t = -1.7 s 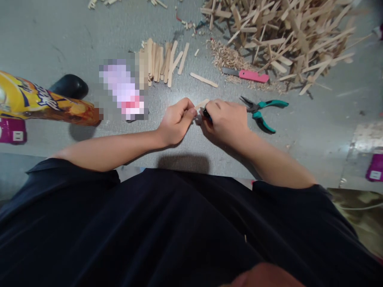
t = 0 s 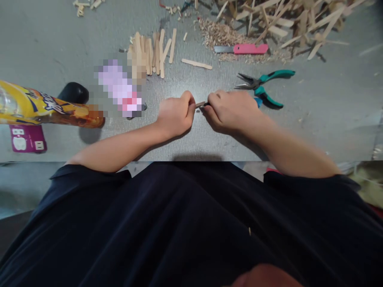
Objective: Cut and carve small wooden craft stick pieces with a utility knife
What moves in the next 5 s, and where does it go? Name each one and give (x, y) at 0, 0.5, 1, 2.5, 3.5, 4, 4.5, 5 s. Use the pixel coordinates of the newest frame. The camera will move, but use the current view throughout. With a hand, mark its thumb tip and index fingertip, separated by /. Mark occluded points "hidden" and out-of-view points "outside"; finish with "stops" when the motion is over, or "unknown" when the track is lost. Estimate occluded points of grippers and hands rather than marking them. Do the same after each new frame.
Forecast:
blue and black utility knife: (230, 103) (230, 104) (230, 104) (226, 107) (225, 112) (221, 118) (223, 120) (223, 122)
wooden craft stick: (196, 106) (195, 107) (196, 106) (192, 103) (196, 113) stops
left hand: (196, 105)/(192, 106) (195, 106)/(191, 107) (196, 106)/(192, 107) (191, 101)/(188, 107) (197, 118)/(197, 111) (197, 149)/(205, 123) stops
right hand: (203, 110)/(208, 106) (201, 111)/(206, 107) (201, 111)/(205, 109) (200, 108)/(205, 103) (213, 111)/(216, 114) (207, 118)/(207, 121) (208, 118)/(212, 125) (207, 121)/(212, 125)

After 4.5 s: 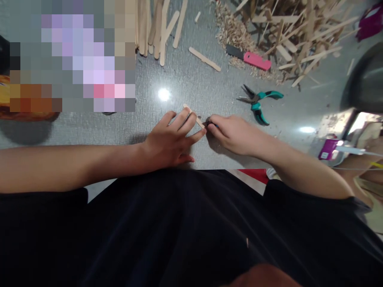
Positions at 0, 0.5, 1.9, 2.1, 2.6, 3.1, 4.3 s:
blue and black utility knife: (223, 131) (221, 132) (228, 134) (220, 134) (208, 135) (213, 142) (206, 144)
wooden craft stick: (194, 117) (195, 117) (202, 97) (202, 81) (188, 92) (194, 94) (195, 94)
left hand: (194, 160)/(205, 131) (191, 158)/(206, 131) (197, 143)/(194, 131) (196, 124)/(194, 120) (190, 119)/(183, 128) (186, 117)/(176, 127) (190, 118)/(175, 125)
right hand: (208, 126)/(209, 132) (207, 129)/(208, 132) (209, 117)/(215, 128) (206, 116)/(214, 125) (194, 121)/(197, 130) (190, 118)/(198, 128) (188, 120)/(196, 129)

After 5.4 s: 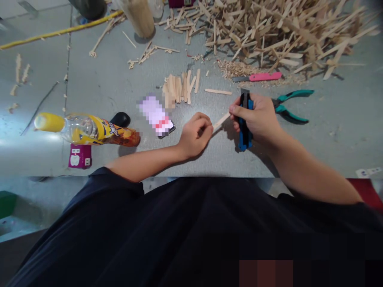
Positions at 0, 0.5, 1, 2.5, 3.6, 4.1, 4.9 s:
blue and black utility knife: (245, 120) (251, 122) (255, 146) (248, 137) (251, 136) (252, 138) (251, 142)
wooden craft stick: (220, 122) (228, 141) (222, 125) stops
left hand: (215, 126)/(208, 134) (222, 159)/(223, 149) (219, 166)/(232, 141) (223, 157)/(227, 127) (224, 154)/(229, 124) (225, 155)/(231, 127) (221, 128)/(220, 121)
right hand: (222, 109)/(233, 108) (230, 117)/(233, 113) (240, 136)/(238, 135) (239, 139)/(239, 137) (244, 138)/(241, 140) (242, 140)/(241, 140) (235, 139)/(238, 140)

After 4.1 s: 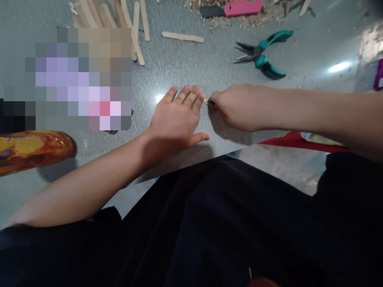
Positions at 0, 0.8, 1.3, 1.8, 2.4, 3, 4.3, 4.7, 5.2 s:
blue and black utility knife: (232, 107) (232, 112) (233, 84) (215, 108) (209, 112) (205, 116) (224, 109) (225, 107) (222, 100)
wooden craft stick: (197, 96) (196, 98) (191, 89) (181, 79) (180, 81) (179, 86) (187, 81) stops
left hand: (207, 134)/(208, 97) (198, 101)/(194, 90) (189, 93)/(188, 101) (186, 81)/(182, 98) (186, 82)/(177, 98) (182, 86)/(176, 99) (191, 80)/(181, 102) (190, 78)/(180, 104) (189, 79)/(178, 105)
right hand: (222, 111)/(220, 112) (215, 112)/(217, 112) (220, 79)/(209, 85) (185, 93)/(193, 98) (181, 92)/(191, 97) (182, 95)/(191, 97) (183, 93)/(191, 100) (185, 91)/(193, 102) (185, 98)/(198, 103)

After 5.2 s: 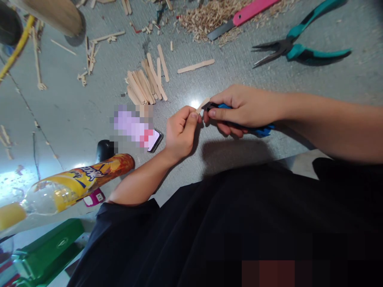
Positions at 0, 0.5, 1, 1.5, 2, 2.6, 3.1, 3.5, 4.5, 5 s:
blue and black utility knife: (237, 117) (236, 116) (243, 114) (234, 118) (223, 131) (220, 127) (225, 126) (227, 119) (246, 108) (246, 108)
wooden craft stick: (200, 108) (202, 109) (203, 110) (198, 108) (198, 107) (195, 105) (191, 107) (193, 107) (201, 114) (201, 114)
left hand: (199, 109)/(197, 125) (202, 111)/(200, 125) (205, 115)/(203, 125) (198, 110)/(199, 123) (198, 111)/(197, 126) (196, 109)/(197, 122) (195, 109)/(191, 120) (192, 110)/(189, 118) (199, 114)/(195, 119) (200, 114)/(195, 118)
right hand: (200, 122)/(212, 124) (208, 120)/(215, 126) (213, 120)/(218, 126) (197, 118)/(209, 122) (193, 119)/(205, 125) (195, 111)/(204, 120) (197, 103)/(204, 116) (203, 115)/(207, 113) (209, 120)/(217, 117) (207, 121)/(215, 120)

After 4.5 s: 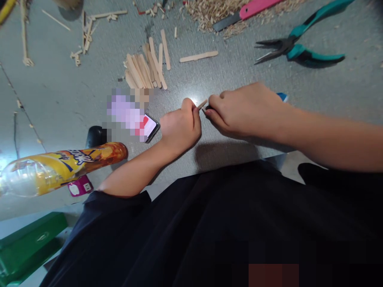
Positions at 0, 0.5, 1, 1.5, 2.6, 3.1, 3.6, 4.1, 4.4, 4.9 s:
blue and black utility knife: (244, 104) (244, 104) (245, 102) (245, 103) (239, 102) (243, 102) (257, 111) (259, 113) (262, 119) (257, 122)
wooden craft stick: (199, 107) (200, 107) (199, 107) (199, 107) (200, 110) (205, 121) (211, 120) (215, 124) stops
left hand: (198, 107)/(193, 112) (199, 107)/(193, 112) (201, 105)/(194, 111) (202, 106)/(195, 110) (197, 108)/(195, 113) (203, 120)/(202, 123) (212, 121)/(208, 125) (213, 127)/(210, 131) stops
right hand: (207, 113)/(215, 111) (205, 113)/(214, 114) (206, 112)/(216, 113) (205, 112)/(214, 110) (208, 113)/(222, 115) (214, 106)/(237, 115) (233, 113)/(247, 117) (234, 118)/(241, 116) (231, 124)/(242, 125) (225, 125)/(237, 125)

